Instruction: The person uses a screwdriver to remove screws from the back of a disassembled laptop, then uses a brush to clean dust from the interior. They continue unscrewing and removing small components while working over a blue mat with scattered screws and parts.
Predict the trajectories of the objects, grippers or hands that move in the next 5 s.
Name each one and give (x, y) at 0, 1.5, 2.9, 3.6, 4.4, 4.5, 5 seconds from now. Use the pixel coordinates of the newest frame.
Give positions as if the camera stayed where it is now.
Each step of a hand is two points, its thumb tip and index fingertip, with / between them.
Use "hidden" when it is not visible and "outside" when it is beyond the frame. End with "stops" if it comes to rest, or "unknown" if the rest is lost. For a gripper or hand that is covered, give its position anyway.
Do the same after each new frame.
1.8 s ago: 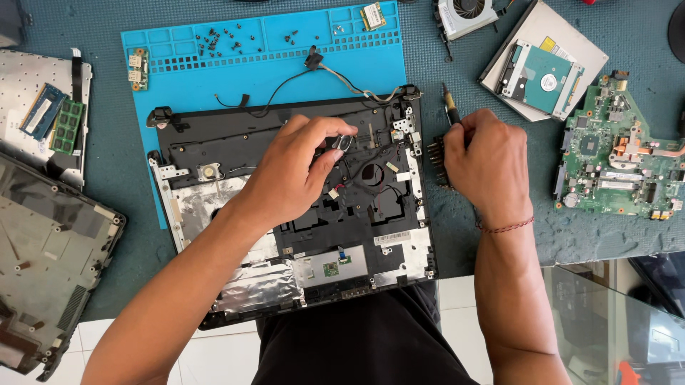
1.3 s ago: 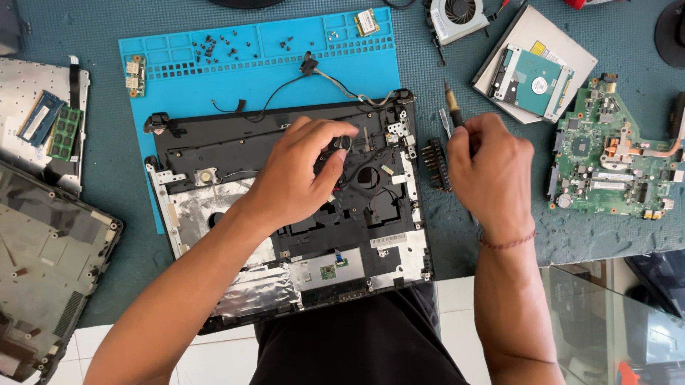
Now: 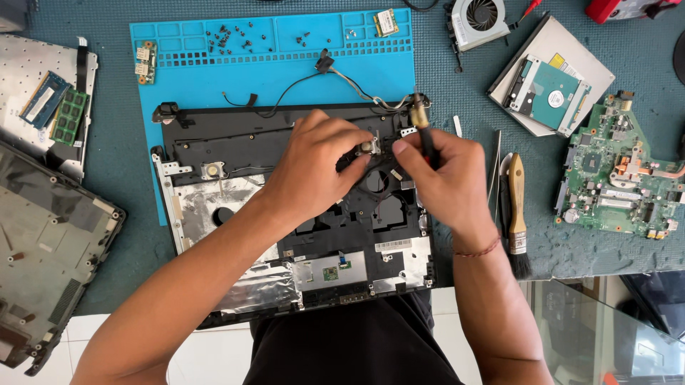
black and red screwdriver: (427, 141) (438, 145) (422, 156) (377, 214) (387, 250) (388, 254) (396, 259)
left hand: (364, 156)/(371, 138) (365, 153)/(373, 138) (358, 153)/(364, 153) (347, 203)/(338, 171) (347, 244)/(351, 246) (344, 245)/(348, 251) (336, 243)/(338, 233)
right hand: (402, 146)/(400, 150) (416, 148)/(416, 148) (405, 157)/(403, 152) (377, 201)/(367, 230) (370, 249)/(356, 234) (371, 252)/(356, 238) (378, 261)/(360, 251)

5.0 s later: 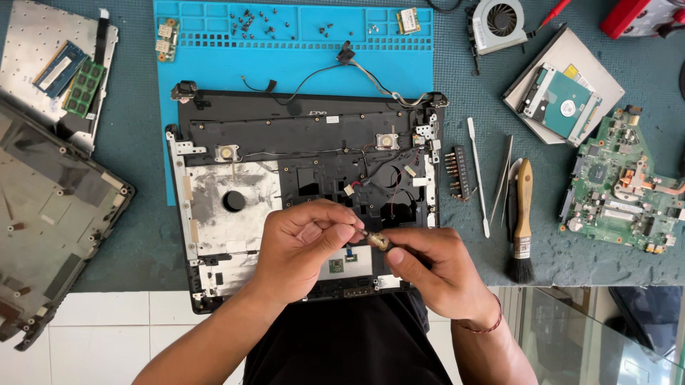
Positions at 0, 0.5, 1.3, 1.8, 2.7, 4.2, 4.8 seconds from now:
black and red screwdriver: (409, 251) (405, 253) (418, 217) (442, 123) (393, 123) (400, 124) (394, 131)
left hand: (350, 231)/(353, 222) (353, 237)/(354, 225) (349, 217)/(348, 202) (380, 190)/(373, 145) (391, 193)/(375, 140) stops
right hand: (391, 252)/(373, 242) (393, 250)/(374, 233) (426, 230)/(453, 204) (448, 108)/(465, 100) (375, 126)/(386, 107) (385, 124)/(433, 125) (388, 139)/(414, 126)

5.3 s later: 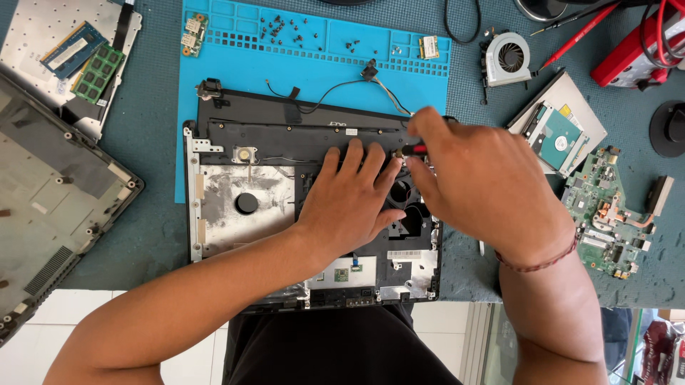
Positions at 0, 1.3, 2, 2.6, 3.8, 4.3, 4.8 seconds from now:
black and red screwdriver: (418, 149) (424, 147) (422, 149) (424, 147) (434, 148) (436, 207) (423, 230)
left hand: (402, 214)/(393, 157) (405, 220)/(397, 155) (405, 220)/(395, 158) (404, 220)/(396, 155) (401, 221)/(395, 157) (391, 216)/(402, 197) (381, 224)/(388, 224)
right hand: (416, 160)/(421, 133) (416, 151)/(448, 143) (417, 159)/(431, 144) (413, 157)/(433, 128) (417, 152)/(434, 143) (456, 181)/(437, 224) (414, 233)/(412, 215)

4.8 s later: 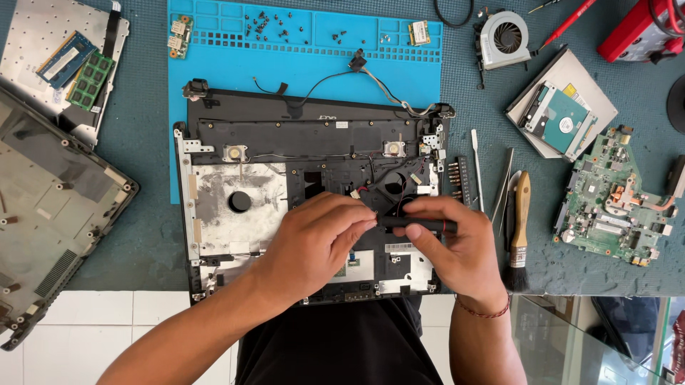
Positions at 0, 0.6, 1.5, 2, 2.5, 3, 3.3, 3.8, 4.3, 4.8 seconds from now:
black and red screwdriver: (415, 224) (405, 231) (434, 238) (432, 240) (432, 243) (433, 242) (434, 240) (430, 238) (430, 241) (431, 234)
left hand: (368, 218)/(376, 218) (359, 224)/(359, 218) (352, 215)/(362, 210) (359, 224)/(364, 222) (360, 227)/(365, 225) (359, 225)/(365, 224) (360, 224)/(365, 219) stops
right hand: (405, 226)/(404, 208) (416, 234)/(410, 226) (451, 241)/(447, 230) (447, 246)/(442, 235) (449, 249)/(445, 237) (451, 243)/(445, 234) (446, 249)/(449, 237) (440, 251)/(447, 238) (439, 251)/(445, 241) (453, 234)/(441, 228)

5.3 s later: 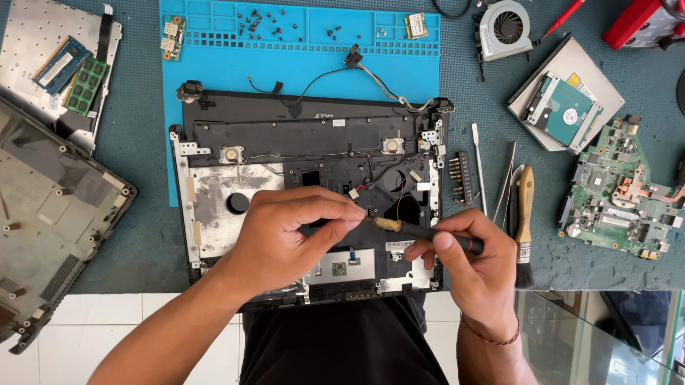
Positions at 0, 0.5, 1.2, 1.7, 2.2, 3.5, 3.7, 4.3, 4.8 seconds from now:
black and red screwdriver: (425, 232) (472, 194) (445, 152) (443, 151) (421, 151) (431, 151) (430, 153) (440, 146) (438, 146)
left hand: (352, 220)/(361, 214) (380, 210)/(384, 165) (397, 201)/(391, 149) (397, 201)/(391, 149) (396, 201)/(391, 148) (393, 204)/(391, 149) stops
right hand: (438, 234)/(440, 238) (478, 194)/(493, 192) (444, 151)/(450, 144) (440, 149)/(445, 141) (404, 150)/(441, 146) (428, 159)/(452, 146) (421, 164)/(440, 135) (428, 152)/(460, 133) (426, 146)/(468, 151)

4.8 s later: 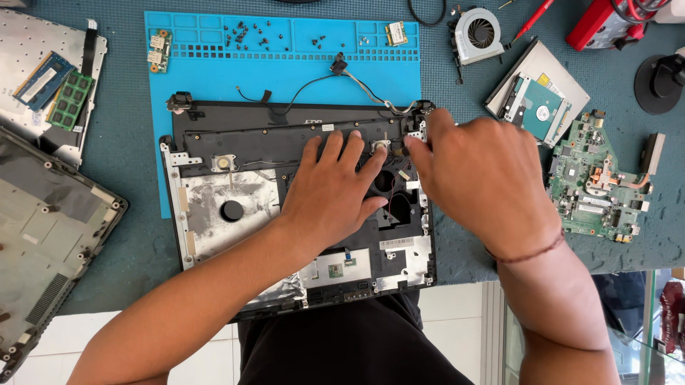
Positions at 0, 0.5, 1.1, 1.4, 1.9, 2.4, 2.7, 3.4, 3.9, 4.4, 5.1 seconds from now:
black and red screwdriver: (425, 142) (421, 148) (415, 147) (413, 154) (413, 152) (428, 145) (492, 140) (477, 183) (464, 157) (456, 152) (464, 155)
left hand: (381, 202)/(380, 149) (382, 203)/(381, 148) (382, 203)/(380, 148) (383, 203)/(379, 149) (382, 204)/(380, 148) (385, 203)/(385, 147) (385, 197)/(384, 144) (397, 194)/(388, 155) (402, 173)/(403, 144) (409, 139)/(406, 135) (405, 141)/(408, 137)
right hand: (413, 143)/(452, 145) (419, 158)/(430, 128) (401, 146)/(443, 144) (404, 160)/(442, 151) (412, 159)/(429, 145) (416, 149)/(430, 138) (490, 139)/(502, 134) (473, 188)/(482, 178) (465, 163)/(470, 150) (457, 164)/(463, 148) (450, 155)/(447, 135)

